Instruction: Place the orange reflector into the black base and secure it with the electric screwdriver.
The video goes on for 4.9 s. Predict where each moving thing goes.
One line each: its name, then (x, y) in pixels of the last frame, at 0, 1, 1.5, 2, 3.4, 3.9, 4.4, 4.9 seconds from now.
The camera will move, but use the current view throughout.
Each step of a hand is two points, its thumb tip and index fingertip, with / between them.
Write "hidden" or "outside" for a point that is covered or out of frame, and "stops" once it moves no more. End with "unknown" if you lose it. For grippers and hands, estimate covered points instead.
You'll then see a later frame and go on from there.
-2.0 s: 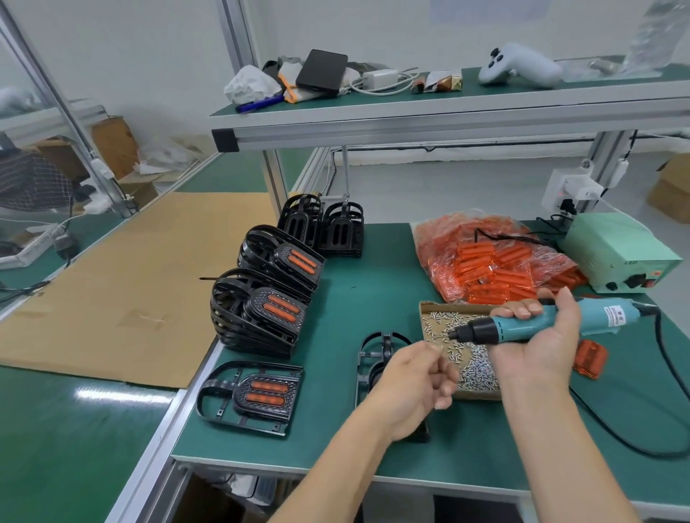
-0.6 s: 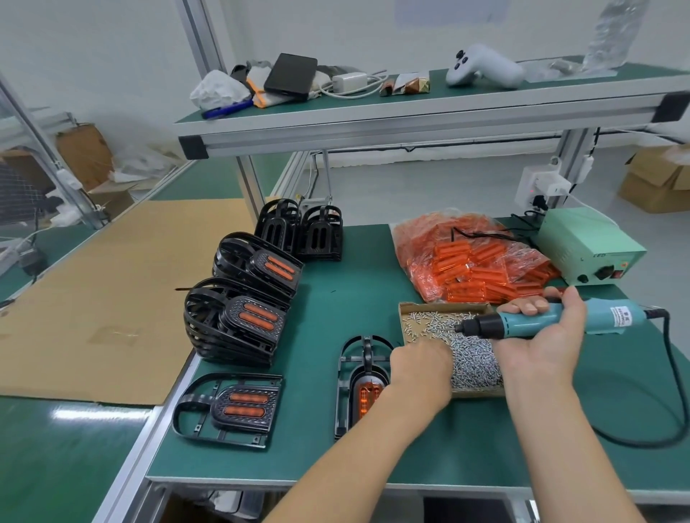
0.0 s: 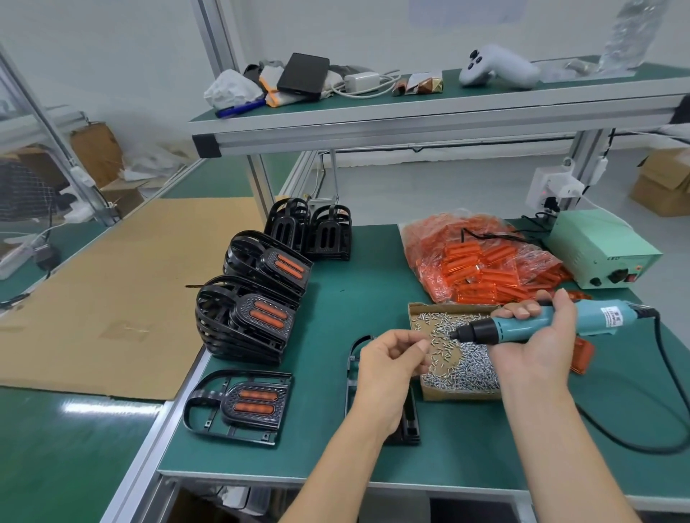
teal electric screwdriver: (550, 321) (529, 314) (471, 283) (400, 296) (376, 298) (380, 297) (390, 295) (534, 304)
black base with fitted orange reflector: (379, 391) (379, 391) (379, 391) (382, 407) (378, 408) (375, 405) (372, 402) (371, 398)
small silver screw: (430, 344) (422, 343) (382, 354) hidden hidden hidden hidden hidden
left hand: (424, 348)/(427, 341) (410, 343)/(421, 341) (377, 358)/(378, 361) (382, 381)/(379, 379) (376, 389)/(374, 377) (402, 433)/(378, 390) (402, 431)/(378, 393) (433, 369)/(430, 371)
right hand: (551, 287)/(541, 298) (527, 278)/(518, 292) (443, 257)/(440, 273) (367, 289)/(377, 309) (346, 306)/(355, 317) (349, 300)/(360, 321) (354, 298)/(363, 314) (517, 269)/(513, 282)

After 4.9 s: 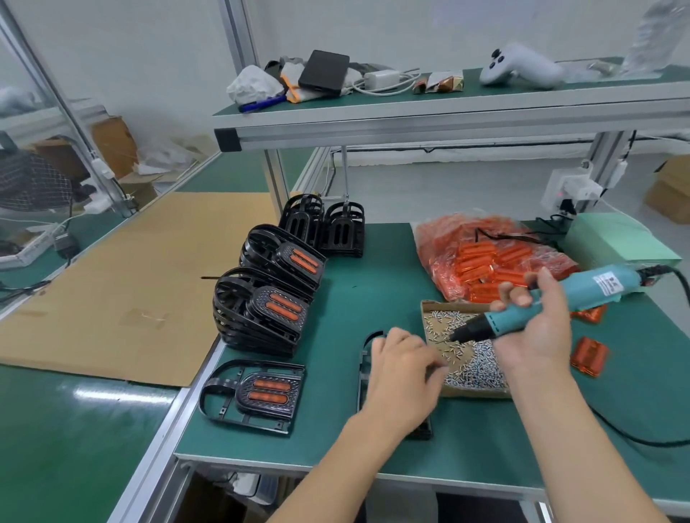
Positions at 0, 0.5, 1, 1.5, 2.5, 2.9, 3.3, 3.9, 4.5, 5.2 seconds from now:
teal electric screwdriver: (550, 303) (579, 308) (565, 305) (521, 300) (507, 296) (475, 292) (422, 316) (410, 322) (408, 333) (404, 335)
small silver screw: hidden hidden (443, 354) (411, 345) (403, 354) (396, 376) hidden hidden hidden hidden
left hand: (446, 366)/(443, 367) (440, 362)/(440, 355) (437, 353)/(441, 352) (409, 352)/(413, 350) (394, 344)/(410, 363) (393, 382)/(400, 377) (399, 414)/(395, 407) (398, 418)/(394, 413) (394, 424)/(391, 419) (396, 425)/(392, 419)
right hand: (534, 269)/(529, 281) (571, 270)/(565, 284) (556, 270)/(549, 282) (510, 262)/(507, 277) (490, 263)/(487, 276) (441, 268)/(444, 282) (387, 311)/(396, 329) (373, 323)/(385, 340) (368, 335)/(385, 361) (362, 343)/(378, 361)

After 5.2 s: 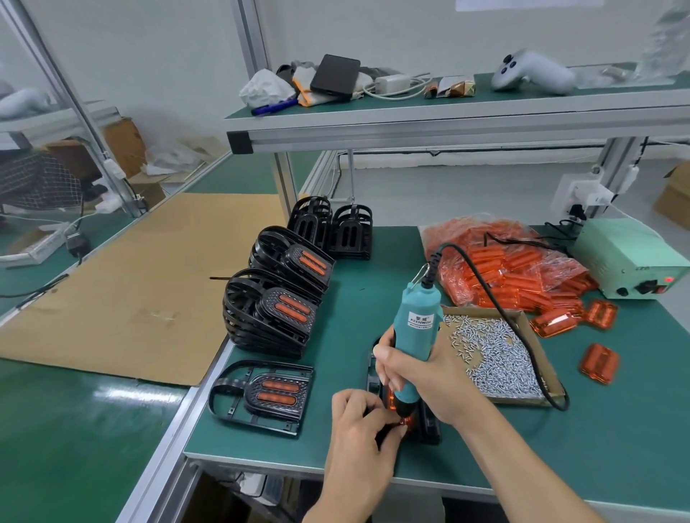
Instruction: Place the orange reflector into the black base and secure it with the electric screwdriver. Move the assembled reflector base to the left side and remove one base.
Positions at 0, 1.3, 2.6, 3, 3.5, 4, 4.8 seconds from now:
teal electric screwdriver: (415, 339) (528, 362) stops
black base with fitted orange reflector: (401, 398) (402, 383) (269, 372) (252, 392) (260, 389) (261, 389) (266, 355)
left hand: (404, 428)/(401, 422) (465, 440)/(415, 408) (263, 396)/(246, 379) (246, 425)/(218, 408) (262, 420)/(232, 398) (262, 413)/(221, 394) (391, 269)/(386, 257)
right hand: (373, 345)/(389, 364) (536, 325)/(524, 333) (530, 325)/(521, 335) (529, 325)/(520, 335) stops

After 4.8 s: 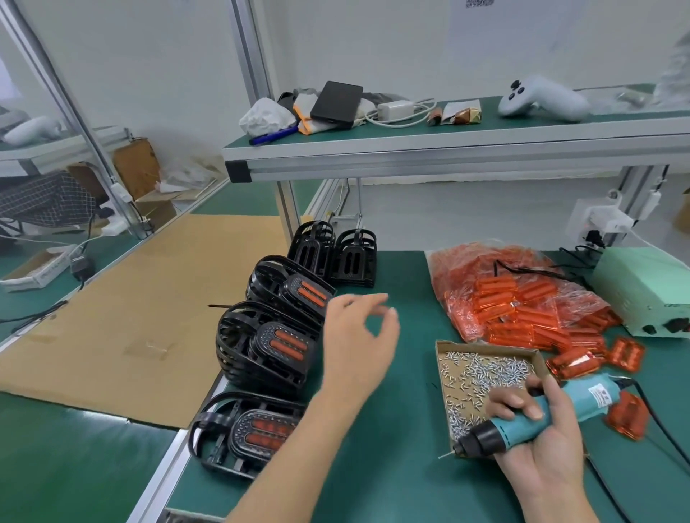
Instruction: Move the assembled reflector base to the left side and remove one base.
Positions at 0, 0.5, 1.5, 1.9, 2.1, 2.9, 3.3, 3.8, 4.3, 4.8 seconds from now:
black plastic base: (354, 257) (359, 250) (388, 236) (390, 384) (398, 434) (423, 455) (442, 469) stops
orange reflector: hidden hidden hidden hidden hidden hidden hidden hidden (512, 333) (429, 350)
left hand: (392, 309)/(387, 294) (373, 291)/(366, 276) (382, 243)/(376, 241) (362, 379)/(363, 385) (367, 431)/(360, 431) (400, 447)/(379, 455) (507, 336)/(509, 337) (507, 337)/(498, 328) (510, 338)/(503, 336) (431, 362)/(415, 369)

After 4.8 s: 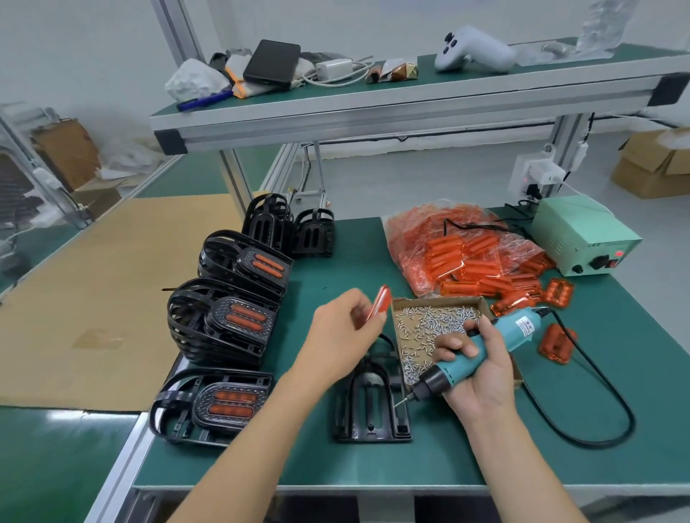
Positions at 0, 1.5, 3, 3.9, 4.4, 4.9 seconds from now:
orange reflector: (381, 303) (368, 408) (363, 409) (365, 410) (368, 410) (357, 420)
left hand: (382, 315)/(368, 322) (376, 427)/(376, 427) (360, 432)/(350, 421) (378, 428)/(372, 420) (380, 425)/(371, 419) (418, 348)/(414, 348)

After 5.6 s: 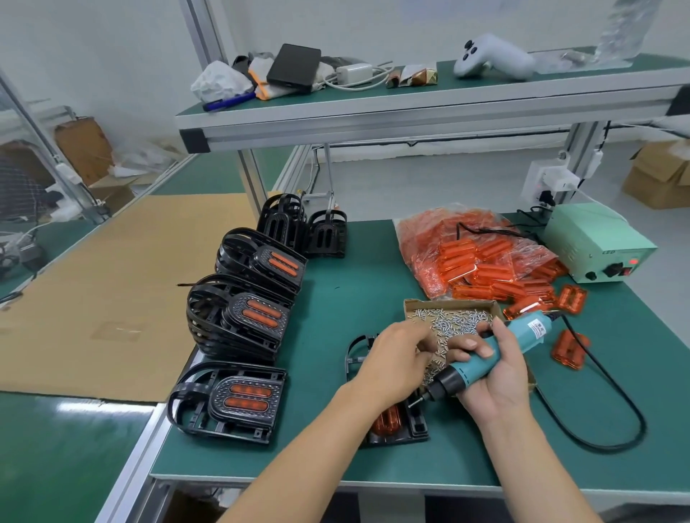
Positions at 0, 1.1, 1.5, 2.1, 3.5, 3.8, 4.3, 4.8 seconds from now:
teal electric screwdriver: (491, 355) (499, 358) (498, 357) (421, 292) (386, 302) (378, 305) (479, 295) (516, 348)
black plastic base: (388, 396) (388, 396) (388, 396) (387, 395) (386, 397) (385, 398) (382, 384) (384, 365)
left hand: (426, 353)/(433, 353) (392, 395)/(403, 399) (382, 400)/(396, 413) (384, 386)/(382, 381) (378, 404)/(372, 389) (377, 406)/(373, 392) (375, 391)/(371, 379) (407, 359)/(406, 355)
right hand: (489, 317)/(483, 329) (500, 319)/(492, 330) (492, 320)/(485, 333) (384, 283)/(392, 296) (351, 303)/(363, 320) (344, 312)/(356, 327) (450, 271)/(448, 284) (513, 315)/(507, 325)

